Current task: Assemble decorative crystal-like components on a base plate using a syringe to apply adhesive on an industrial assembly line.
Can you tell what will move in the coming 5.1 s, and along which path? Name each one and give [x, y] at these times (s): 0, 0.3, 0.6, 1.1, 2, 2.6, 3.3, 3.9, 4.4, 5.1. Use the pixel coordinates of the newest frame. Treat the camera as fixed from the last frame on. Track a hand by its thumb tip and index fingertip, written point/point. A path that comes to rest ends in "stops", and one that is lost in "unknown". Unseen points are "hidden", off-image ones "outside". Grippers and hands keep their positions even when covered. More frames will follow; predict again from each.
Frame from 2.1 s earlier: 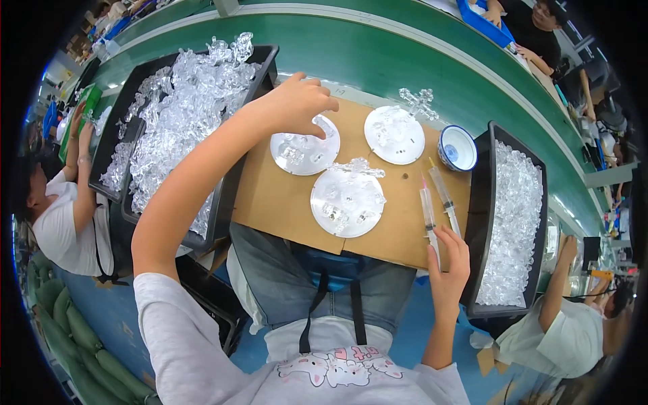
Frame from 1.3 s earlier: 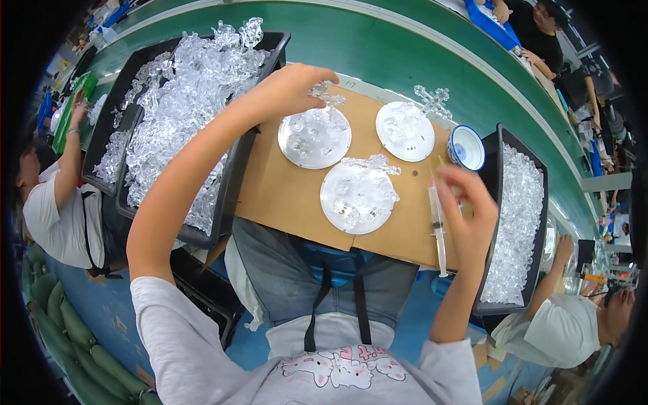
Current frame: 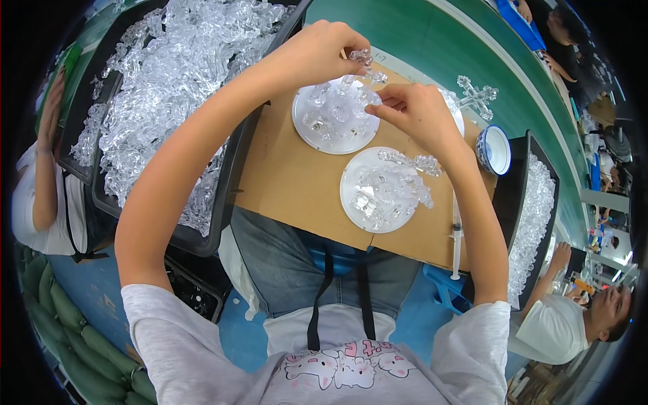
white plate with crystal cross ornament: [336, 111] [337, 113] [338, 109] [339, 107] [338, 108] [344, 110] [374, 36] [465, 62] stops
left hand: [363, 71]/[361, 61] [357, 79]/[359, 68] [350, 79]/[349, 67] [318, 93]/[333, 48] [330, 87]/[339, 51] [305, 75]/[321, 26] [232, 200]/[229, 173] [218, 200]/[220, 175] [376, 166]/[386, 130] [395, 163]/[390, 149]
right hand: [370, 110]/[382, 100] [366, 112]/[380, 102] [372, 117]/[382, 101] [373, 72]/[380, 64] [370, 98]/[391, 95] [377, 79]/[395, 70] [390, 15]/[392, 11] [446, 8]/outside [456, 202]/[470, 187] [411, 205]/[425, 186]

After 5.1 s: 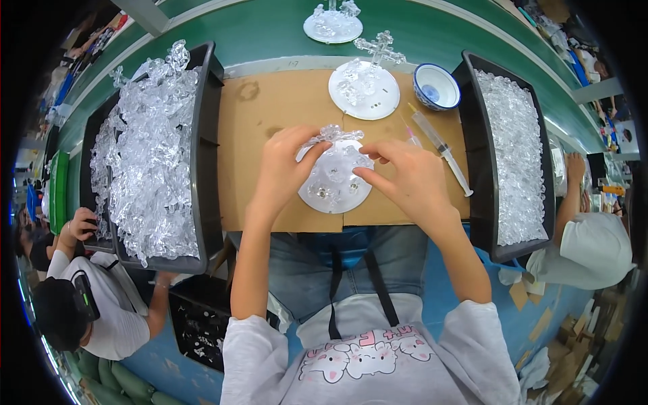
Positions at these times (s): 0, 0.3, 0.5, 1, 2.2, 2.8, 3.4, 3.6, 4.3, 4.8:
white plate with crystal cross ornament: [334, 176] [339, 174] [336, 175] [356, 173] [353, 173] [324, 164] [318, 160] stops
white plate with crystal cross ornament: [125, 78] [125, 78] [125, 78] [125, 78] [125, 78] [125, 78] [125, 78] [199, 47] [242, 14] [272, 93]
left hand: [327, 145]/[319, 135] [333, 144]/[325, 133] [332, 144]/[324, 131] [352, 138]/[349, 128] [351, 137]/[349, 127] [322, 127]/[317, 120] [132, 57]/[122, 62] [164, 45]/[149, 49] outside [254, 56]/[257, 50]
right hand: [360, 174]/[368, 152] [364, 172]/[371, 153] [361, 168]/[367, 146] [372, 155]/[379, 135] [370, 155]/[377, 139] [374, 174]/[373, 143] [555, 238]/[578, 224] [563, 199]/[578, 188] [546, 212]/[552, 204] [502, 319]/[504, 314]

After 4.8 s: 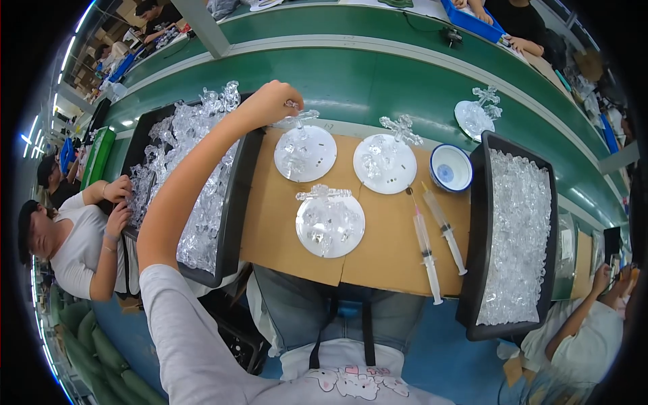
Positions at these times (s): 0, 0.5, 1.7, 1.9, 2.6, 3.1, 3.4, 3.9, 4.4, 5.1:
white plate with crystal cross ornament: [330, 222] [330, 222] [335, 222] [334, 223] [332, 226] [331, 229] [321, 240] [316, 241] [326, 238] [346, 217]
syringe with pink needle: [426, 252] [426, 252] [394, 264] [393, 263] [388, 267] [399, 267] [390, 277] [382, 285] [395, 278] [415, 271]
left hand: [294, 114]/[298, 109] [276, 234]/[289, 212] [332, 220]/[341, 210] unknown
right hand: [462, 391]/[464, 388] [422, 307]/[431, 289] [406, 302]/[396, 288] [405, 301]/[395, 285] [402, 302]/[393, 290] [418, 303]/[408, 291] [414, 309]/[401, 300] [411, 313]/[397, 304] [420, 311]/[410, 299] [420, 303]/[418, 288]

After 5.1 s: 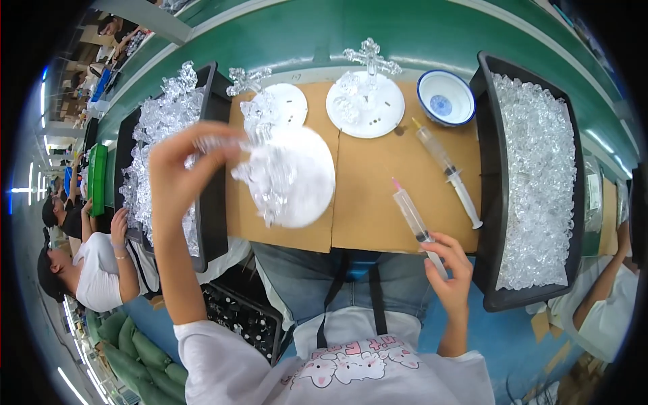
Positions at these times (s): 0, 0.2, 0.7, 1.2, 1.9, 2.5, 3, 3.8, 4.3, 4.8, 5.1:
white plate with crystal cross ornament: [288, 176] [276, 56] [326, 36] [336, 60] stops
white plate with crystal cross ornament: [364, 102] [364, 102] [364, 102] [364, 102] [346, 110] [317, 126] stops
white plate with crystal cross ornament: [276, 109] [276, 109] [276, 109] [265, 118] [241, 162] [241, 162] [241, 162] [258, 155] [253, 194] stops
syringe with pink needle: [417, 227] [413, 213] [409, 206] [404, 222] [404, 222] [404, 222] [404, 222] [404, 222] [404, 222] [404, 222] hidden
clear crystal figurine: hidden hidden hidden hidden hidden [134, 166] [233, 199] [304, 114] [317, 140] stops
left hand: [229, 149]/[234, 132] [229, 15]/[227, 12] [319, 9]/[315, 3] [275, 91]/[277, 77] [179, 133]/[179, 113] [142, 168]/[134, 162] [204, 209]/[206, 204] [278, 172]/[269, 158] [274, 211]/[266, 196] stops
right hand: [428, 263]/[424, 246] [426, 248]/[421, 231] [423, 241]/[417, 224] [433, 189]/[443, 152] [349, 61]/[348, 50] [340, 73]/[325, 43] [241, 229]/[231, 198] [283, 122]/[299, 111] [303, 159]/[317, 139] stops

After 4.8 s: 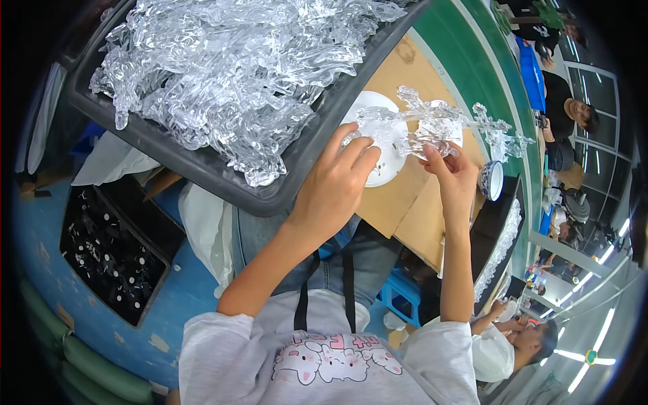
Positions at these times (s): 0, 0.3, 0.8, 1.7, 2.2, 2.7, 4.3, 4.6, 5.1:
clear crystal figurine: [427, 140] [426, 138] [419, 143] [418, 144] [421, 147] [415, 150] [404, 145] stops
clear crystal figurine: hidden hidden hidden hidden hidden hidden [513, 32] [523, 222] [487, 162]
right hand: [426, 147]/[431, 140] [423, 149]/[432, 142] [417, 151]/[432, 140] [415, 149]/[428, 137] [419, 149]/[416, 152] [413, 153]/[417, 156] [474, 35]/outside [483, 217]/[497, 171] [475, 158]/[477, 152]

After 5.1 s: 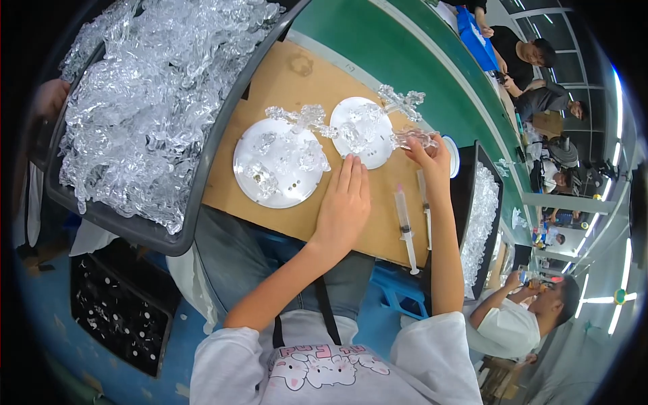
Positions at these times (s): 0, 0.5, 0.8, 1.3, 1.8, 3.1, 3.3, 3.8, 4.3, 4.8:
clear crystal figurine: [413, 140] [402, 132] [398, 132] [405, 135] [399, 134] hidden hidden [395, 132] stops
small clear crystal piece: hidden hidden hidden hidden hidden [468, 226] [469, 238] [349, 229] [311, 210] [299, 184]
small clear crystal piece: hidden hidden hidden hidden hidden hidden hidden [289, 235] [277, 243] [284, 250]
left hand: [362, 199]/[361, 166] [361, 200]/[356, 169] [360, 199]/[356, 169] [357, 198]/[355, 168] [356, 198]/[356, 172] [354, 243]/[361, 225] [384, 244]/[388, 229] [308, 226]/[318, 217] [304, 228]/[299, 219] [286, 224]/[286, 192]
right hand: [410, 140]/[415, 133] [403, 132]/[409, 131] [393, 134]/[407, 136] [401, 134]/[409, 130] [398, 136]/[410, 134] [461, 229]/[467, 220] [461, 245]/[467, 229] [350, 238]/[347, 216] [314, 213]/[315, 200] [301, 189]/[308, 179]

